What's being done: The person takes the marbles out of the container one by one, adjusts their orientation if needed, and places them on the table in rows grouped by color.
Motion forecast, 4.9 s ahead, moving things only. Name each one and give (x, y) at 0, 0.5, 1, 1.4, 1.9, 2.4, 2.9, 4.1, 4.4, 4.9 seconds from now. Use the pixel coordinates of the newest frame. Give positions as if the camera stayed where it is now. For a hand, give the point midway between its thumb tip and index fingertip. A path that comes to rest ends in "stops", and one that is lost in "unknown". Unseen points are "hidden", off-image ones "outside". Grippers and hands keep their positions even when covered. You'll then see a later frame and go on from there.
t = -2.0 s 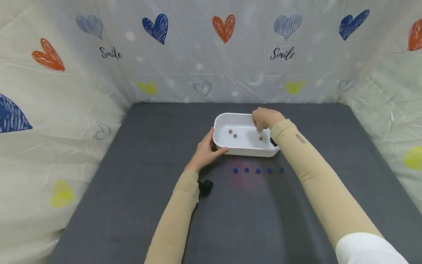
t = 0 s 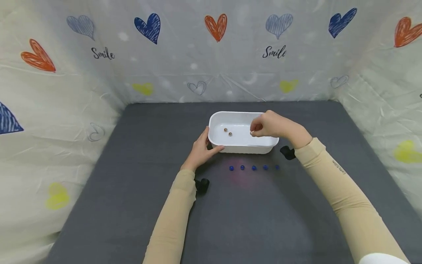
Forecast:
amber glass marble: (251, 133) (248, 166) (232, 179) (232, 181) stops
right hand: (238, 135) (235, 166) (221, 177) (220, 181) (222, 171) (230, 126) (220, 129) (217, 132) (220, 131) (224, 143)

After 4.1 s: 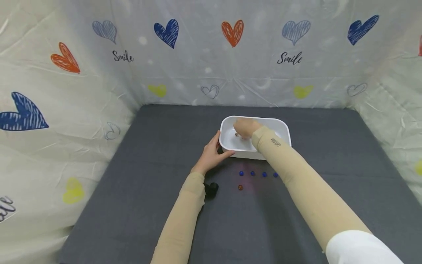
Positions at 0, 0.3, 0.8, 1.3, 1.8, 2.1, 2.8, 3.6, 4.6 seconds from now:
amber glass marble: hidden hidden (249, 144) (255, 181) (254, 186) stops
right hand: (229, 135) (232, 135) (237, 147) (243, 180) (241, 184) (242, 184) (252, 131) stops

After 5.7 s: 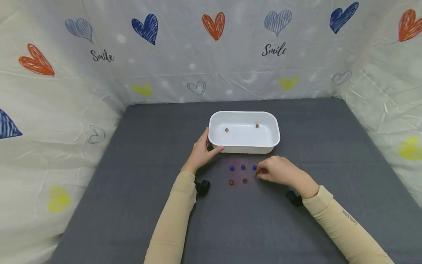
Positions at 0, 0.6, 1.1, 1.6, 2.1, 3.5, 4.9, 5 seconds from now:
amber glass marble: (257, 125) (257, 125) (257, 125) (257, 125) (257, 125) hidden (267, 147) (268, 153)
right hand: (244, 175) (245, 181) (245, 170) (244, 126) (244, 117) (242, 121) (254, 148) (254, 153)

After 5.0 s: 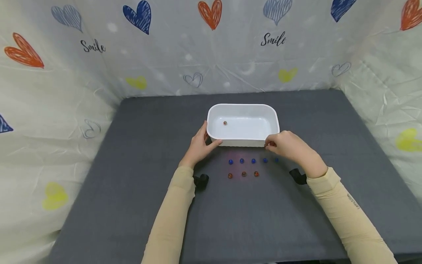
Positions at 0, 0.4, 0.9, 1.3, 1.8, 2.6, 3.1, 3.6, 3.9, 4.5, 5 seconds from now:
amber glass marble: (266, 147) (269, 164) (268, 172) stops
amber glass marble: (225, 123) (225, 123) (225, 123) (225, 123) (225, 123) (225, 123) (226, 124) (242, 123) (253, 122) (282, 168) (283, 170)
right hand: (252, 147) (255, 163) (255, 172) (256, 168) (234, 120) (213, 123) (214, 125) (217, 121) (240, 124) (268, 167) (268, 169)

